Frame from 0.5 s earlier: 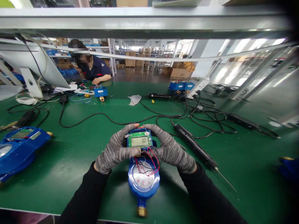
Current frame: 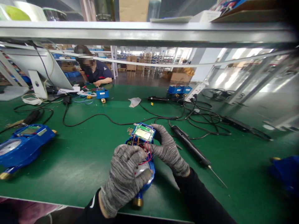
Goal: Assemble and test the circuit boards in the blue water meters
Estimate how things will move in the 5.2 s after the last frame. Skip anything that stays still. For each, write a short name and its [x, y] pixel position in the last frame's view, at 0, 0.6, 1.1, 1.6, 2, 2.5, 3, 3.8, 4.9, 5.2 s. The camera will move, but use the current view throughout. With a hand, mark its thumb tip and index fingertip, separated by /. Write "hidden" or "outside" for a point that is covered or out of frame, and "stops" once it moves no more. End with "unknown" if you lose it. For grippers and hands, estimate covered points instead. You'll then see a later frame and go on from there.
LCD circuit board in blue holder: [143, 133] [146, 136] [139, 148] [139, 147] [140, 146] [141, 146] [140, 145] [142, 142] [145, 153] [145, 154]
left hand: [146, 170]/[144, 157] [127, 137]/[126, 135] [138, 132]/[131, 130] [129, 150]/[135, 140] [132, 146]/[134, 140] [133, 144]/[133, 141] [132, 144]/[136, 137] [142, 156]/[140, 132] [145, 165]/[146, 149] [143, 166]/[143, 152]
right hand: [145, 146]/[150, 129] [147, 148]/[154, 129] [147, 159]/[141, 138] [148, 159]/[143, 136] [148, 160]/[144, 136] [149, 160]/[145, 136] [147, 159]/[144, 136] [149, 155]/[147, 134] [145, 136]/[143, 133] [147, 138]/[145, 135]

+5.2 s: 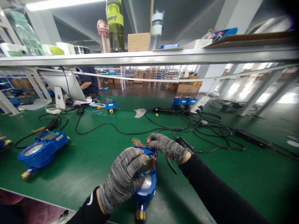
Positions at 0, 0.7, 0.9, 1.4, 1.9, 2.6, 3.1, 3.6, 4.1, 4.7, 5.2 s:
LCD circuit board in blue holder: [147, 161] [151, 158] [152, 157] [139, 152] [148, 148] [150, 147] [147, 150] [148, 149] [149, 147] [147, 145] [137, 142]
left hand: [145, 172]/[146, 158] [149, 177]/[154, 167] [150, 177]/[155, 168] [139, 164]/[131, 143] [147, 158]/[144, 136] [149, 157]/[145, 137] [147, 161]/[143, 139] [142, 158]/[145, 141] [137, 144]/[137, 131] [136, 143]/[138, 139] [142, 142]/[142, 140]
right hand: [150, 146]/[149, 144] [139, 147]/[137, 145] [140, 147]/[137, 146] [151, 148]/[149, 148] [159, 142]/[157, 143] [164, 142]/[162, 142] [157, 154]/[158, 154] [167, 150]/[163, 147] [162, 152]/[161, 149] [159, 152]/[156, 152] [159, 153]/[156, 152]

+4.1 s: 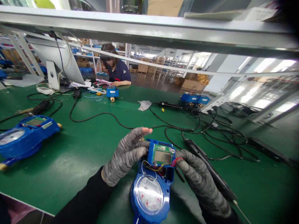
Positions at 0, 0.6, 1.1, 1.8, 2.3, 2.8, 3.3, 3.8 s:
LCD circuit board in blue holder: [162, 154] [160, 151] [148, 147] [151, 150] [149, 148] [147, 146] [145, 143] [149, 150]
left hand: [148, 151]/[148, 131] [145, 148]/[146, 140] [155, 149]/[153, 145] [157, 157]/[157, 151] [158, 155]/[153, 151] [155, 149]/[153, 148] [150, 145]/[150, 142] [154, 152]/[158, 148]
right hand: [177, 161]/[175, 156] [176, 164]/[173, 164] [177, 166]/[174, 165] [176, 167]/[177, 169] [171, 167]/[169, 165] [174, 158]/[174, 160] [164, 165]/[160, 153] [180, 158]/[171, 147]

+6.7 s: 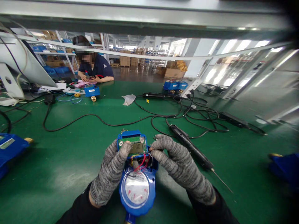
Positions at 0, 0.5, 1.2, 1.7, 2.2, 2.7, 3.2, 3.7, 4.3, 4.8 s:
LCD circuit board in blue holder: [133, 145] [132, 145] [134, 144] [132, 146] [135, 148] [132, 145] [125, 140] [131, 141] [130, 144] [130, 144]
left hand: [131, 144]/[132, 137] [130, 142]/[132, 138] [135, 144]/[136, 139] [131, 144]/[135, 140] [128, 145]/[139, 137] [126, 139]/[137, 141] [125, 147]/[124, 138] [130, 148]/[127, 135] [132, 144]/[130, 135] [130, 145]/[127, 137]
right hand: [156, 151]/[154, 151] [154, 153]/[154, 157] [158, 149]/[157, 150] [153, 151]/[151, 152] [147, 147]/[147, 151] [143, 144]/[140, 147] [141, 163]/[141, 151] [149, 154]/[146, 151] [150, 150]/[149, 152] [152, 147]/[151, 149]

